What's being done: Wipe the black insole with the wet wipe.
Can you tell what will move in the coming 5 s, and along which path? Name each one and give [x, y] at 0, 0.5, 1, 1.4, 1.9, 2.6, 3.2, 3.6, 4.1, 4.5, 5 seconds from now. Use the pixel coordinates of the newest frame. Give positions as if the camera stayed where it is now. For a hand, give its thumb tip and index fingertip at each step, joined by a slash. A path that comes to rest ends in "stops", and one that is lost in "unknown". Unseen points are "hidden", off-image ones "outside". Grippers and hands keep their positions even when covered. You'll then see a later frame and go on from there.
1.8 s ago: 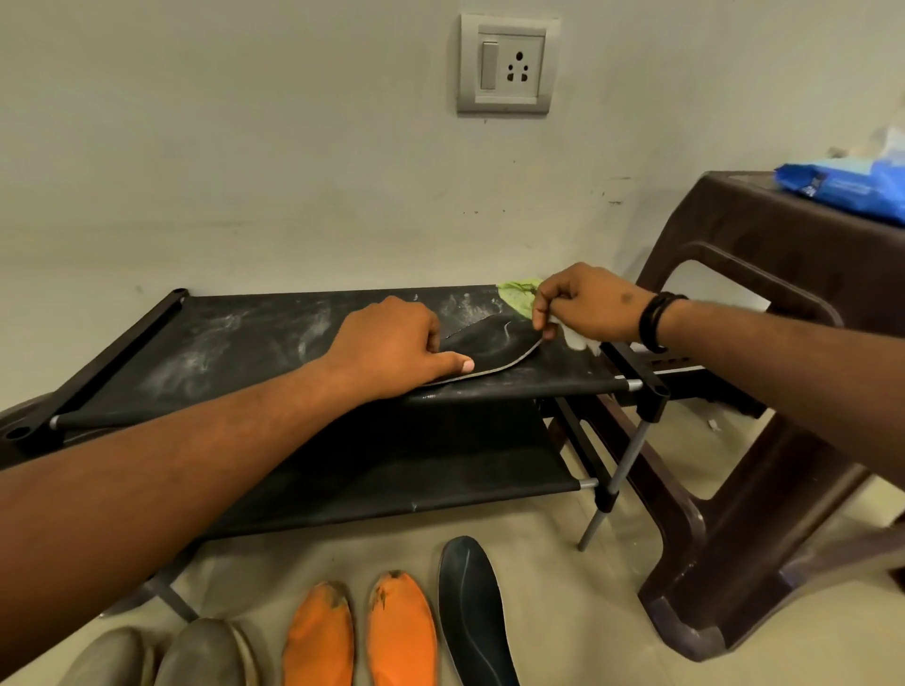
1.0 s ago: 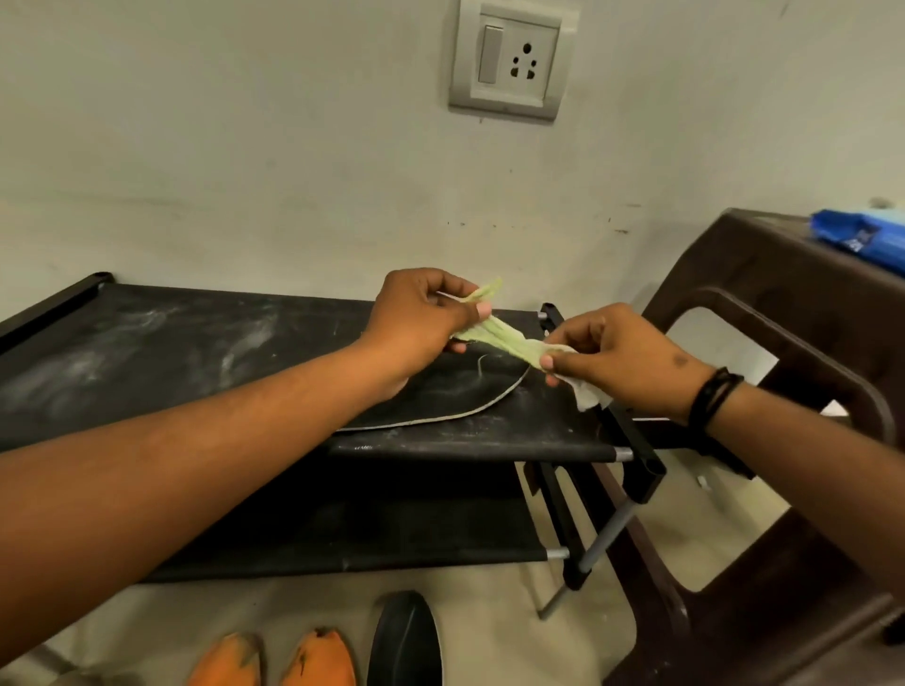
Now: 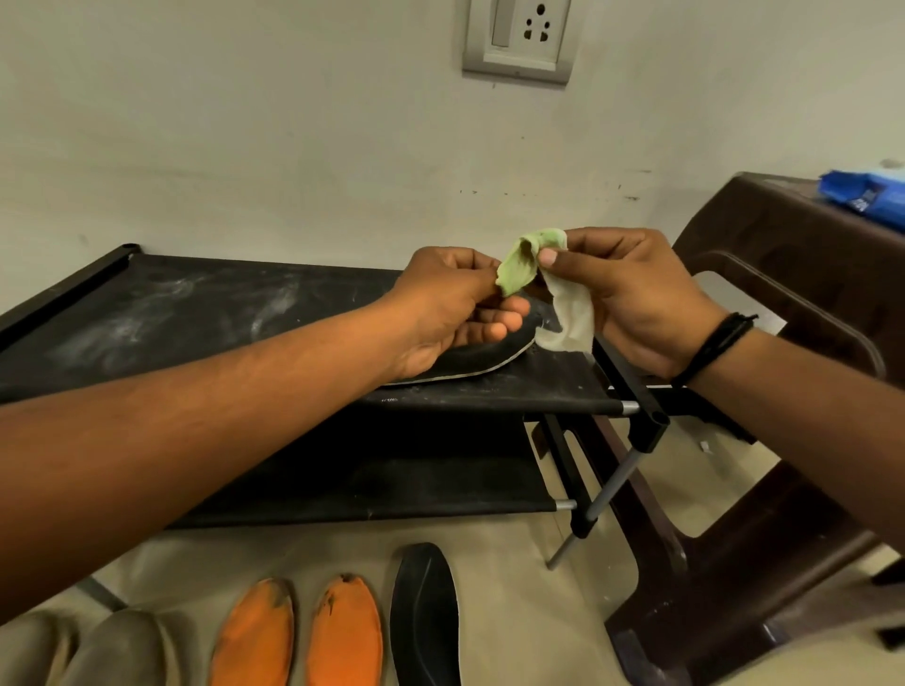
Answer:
black insole with white edge: [450, 361] [450, 361] [450, 361] [450, 361] [450, 361] [450, 361] [450, 361] [482, 347] [469, 344] [465, 349] [460, 342]
green-white wet wipe: [552, 280] [532, 288] [539, 324] [538, 315] [515, 287] [512, 294] [521, 309] [537, 335] [494, 323] [486, 347] [483, 349]
left hand: [503, 273]/[507, 283] [529, 316]/[524, 312] [508, 298]/[507, 273] [507, 280]/[492, 283] [486, 262]/[491, 290] [473, 279]/[461, 270] [491, 284]/[487, 272] [487, 361]/[479, 341] [474, 372]/[478, 353] [475, 379]/[479, 364] [471, 373]/[460, 375]
right hand: [546, 262]/[531, 253] [550, 291]/[519, 279] [533, 305]/[509, 310] [519, 294]/[511, 277] [497, 269]/[509, 255] [501, 276]/[498, 265] [505, 286]/[506, 271] [516, 316]/[511, 310] [502, 312]/[492, 312] [501, 334]/[487, 338] [506, 331]/[492, 338]

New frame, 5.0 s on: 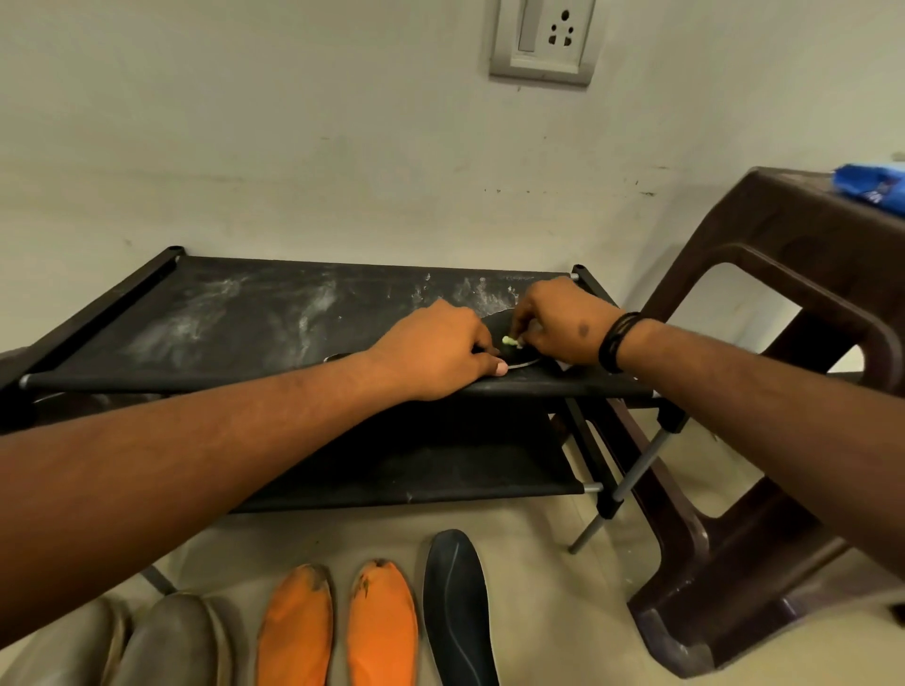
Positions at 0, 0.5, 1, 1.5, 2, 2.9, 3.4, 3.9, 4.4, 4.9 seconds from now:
black insole with white edge: [495, 334] [495, 335] [500, 338] [491, 338] [484, 336] [482, 349] [482, 340] [482, 338] stops
green-white wet wipe: [512, 341] [519, 333] [545, 310] [521, 333] [494, 348] [468, 338] [491, 319] [504, 335] [510, 351] [507, 365]
left hand: [506, 363]/[493, 365] [499, 355]/[495, 357] [499, 352]/[495, 350] [501, 354]/[481, 351] [503, 355]/[473, 354] [504, 359]/[459, 355] stops
right hand: [534, 324]/[520, 330] [518, 331]/[507, 333] [538, 307]/[529, 307] [525, 328]/[525, 336] [512, 340]/[504, 346] [477, 327]/[474, 328] [499, 319]/[488, 322] [521, 329]/[505, 330] [525, 340]/[505, 349] [517, 350]/[499, 364]

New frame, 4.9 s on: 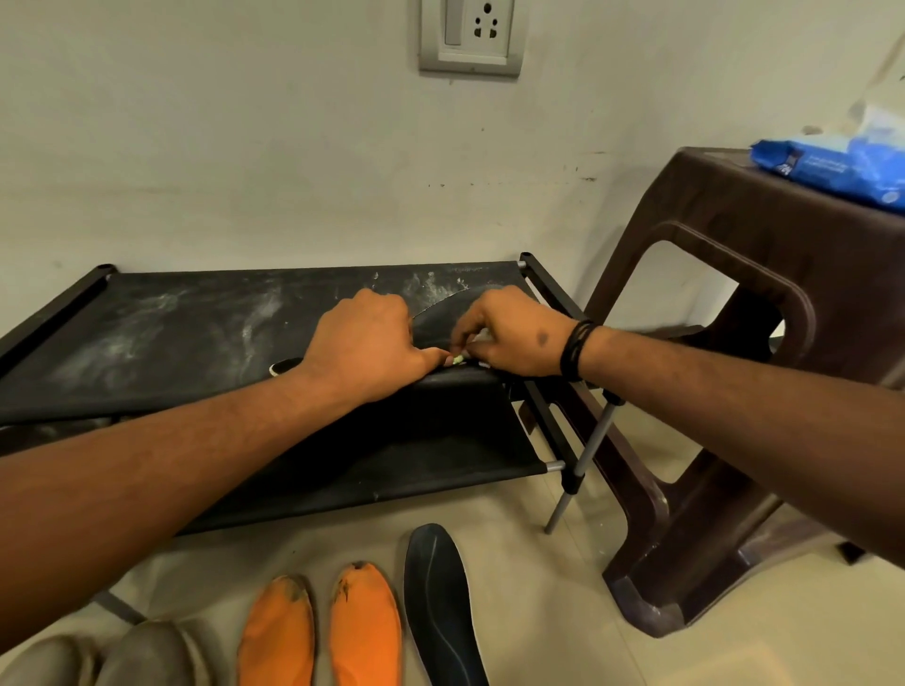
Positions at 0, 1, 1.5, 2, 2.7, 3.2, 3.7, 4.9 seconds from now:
black insole with white edge: [431, 327] [439, 328] [438, 329] [438, 329] [433, 331] [433, 331] [434, 332] [427, 345]
green-white wet wipe: [461, 356] [497, 312] [496, 320] [513, 298] [477, 313] [475, 313] [495, 311] hidden
left hand: [454, 349]/[406, 353] [458, 345]/[407, 353] [458, 346]/[405, 355] [459, 346]/[410, 353] [457, 350]/[410, 353] [458, 351]/[409, 352] [455, 352]/[410, 356] [451, 362]/[408, 290]
right hand: [470, 341]/[454, 356] [508, 306]/[496, 311] [504, 317]/[490, 325] [522, 287]/[508, 294] [477, 314]/[470, 307] [480, 311]/[473, 309] [493, 309]/[488, 309] [424, 317]/[422, 323]

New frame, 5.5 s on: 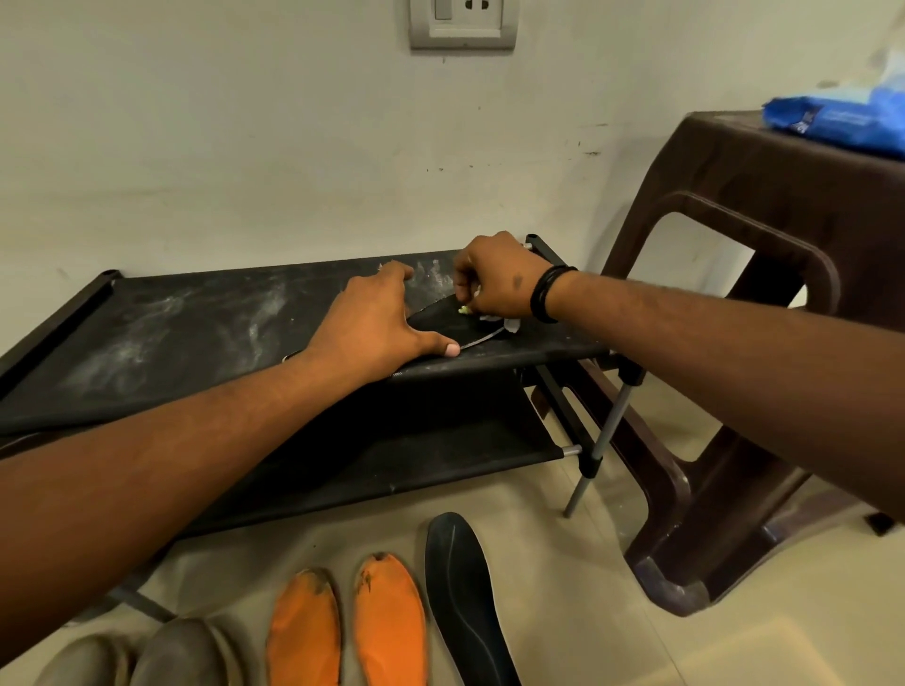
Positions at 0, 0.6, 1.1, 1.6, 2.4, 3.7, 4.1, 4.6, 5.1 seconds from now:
black insole with white edge: [436, 322] [427, 330] [424, 331] [421, 330] [417, 334] [414, 345] [417, 334] stops
green-white wet wipe: [472, 308] [523, 260] [516, 310] [489, 300] [460, 311] [411, 325] [498, 318] [493, 322] [510, 308]
left hand: [462, 347]/[407, 267] [429, 325]/[404, 279] [415, 356]/[411, 332] [412, 349]/[407, 328] [404, 351]/[403, 331] [404, 352]/[391, 325] [406, 352]/[392, 319] stops
right hand: [473, 309]/[466, 308] [515, 260]/[505, 252] [516, 301]/[512, 307] [488, 299]/[477, 297] [465, 304]/[455, 308] [419, 313]/[411, 320] [491, 294]/[489, 298] [496, 305]/[494, 307] [505, 295]/[505, 299]

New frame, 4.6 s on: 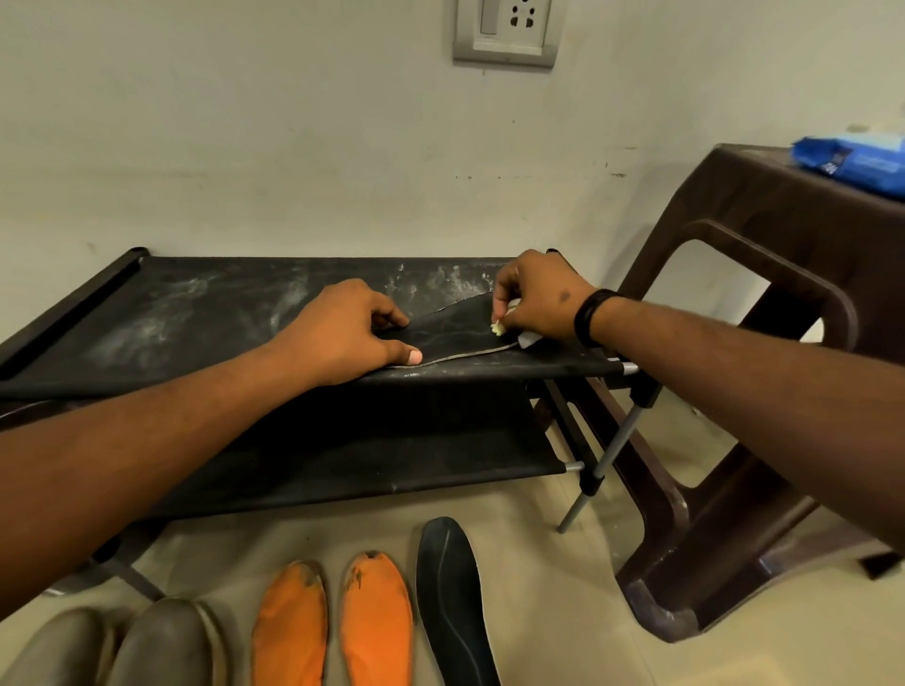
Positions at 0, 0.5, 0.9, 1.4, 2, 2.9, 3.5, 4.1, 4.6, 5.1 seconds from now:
black insole with white edge: [433, 335] [435, 332] [434, 334] [425, 338] [432, 332] [419, 336] [427, 333] [428, 330] [419, 350] [428, 331]
green-white wet wipe: [509, 331] [527, 319] [497, 320] [436, 332] [547, 327] [410, 331] [477, 324] [492, 336] [418, 330] [515, 307]
left hand: [422, 349]/[411, 314] [423, 350]/[409, 313] [424, 349]/[411, 316] [421, 351]/[406, 324] [422, 349]/[405, 317] [421, 350]/[396, 337] [423, 349]/[399, 327] [425, 351]/[398, 313] [421, 350]/[398, 334] [425, 351]/[397, 323]
right hand: [513, 315]/[511, 316] [523, 305]/[523, 310] [501, 297]/[496, 306] [439, 320]/[436, 324] [531, 321]/[530, 317] [427, 317]/[414, 323] [483, 317]/[461, 324] [505, 321]/[489, 334] [422, 333]/[411, 323] [520, 307]/[511, 301]

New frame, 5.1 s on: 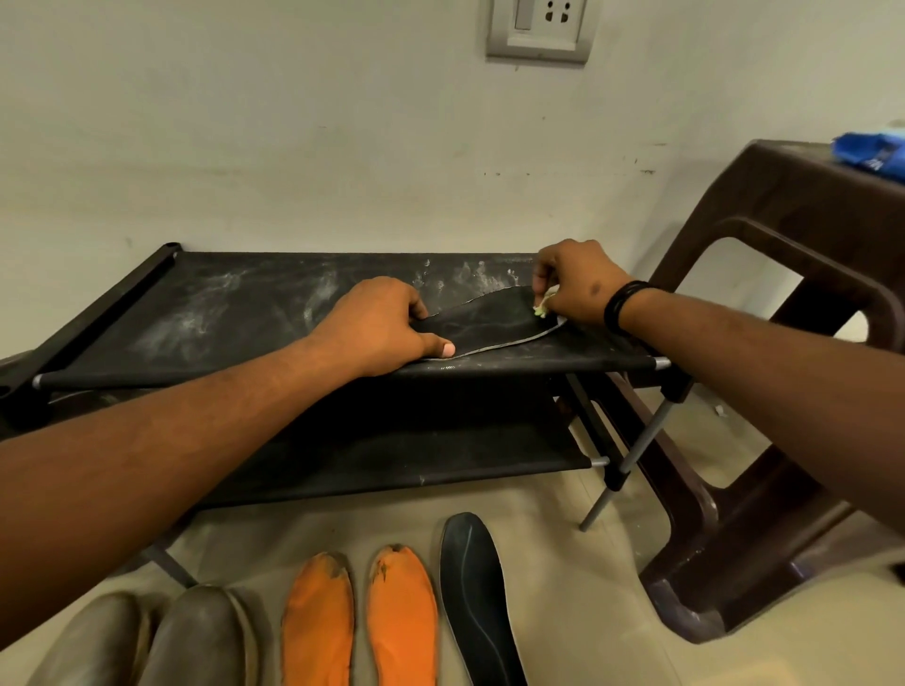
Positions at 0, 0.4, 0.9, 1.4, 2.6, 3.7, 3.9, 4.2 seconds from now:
black insole with white edge: [460, 328] [459, 330] [457, 341] [462, 326] [459, 321] [651, 417] [677, 560] outside
green-white wet wipe: [544, 304] [501, 320] [444, 327] [557, 306] [537, 289] [725, 420] [738, 579] outside
left hand: [457, 348]/[428, 320] [457, 347]/[427, 321] [453, 348]/[421, 334] [457, 347]/[426, 323] [449, 303]/[432, 303] [608, 453]/[609, 478] [638, 600]/[631, 617] outside
right hand: [550, 305]/[541, 298] [513, 313]/[506, 311] [454, 318]/[446, 322] [571, 292]/[561, 299] [517, 285]/[516, 270] [681, 364]/[691, 363] [722, 519]/[725, 543] outside/[666, 683]

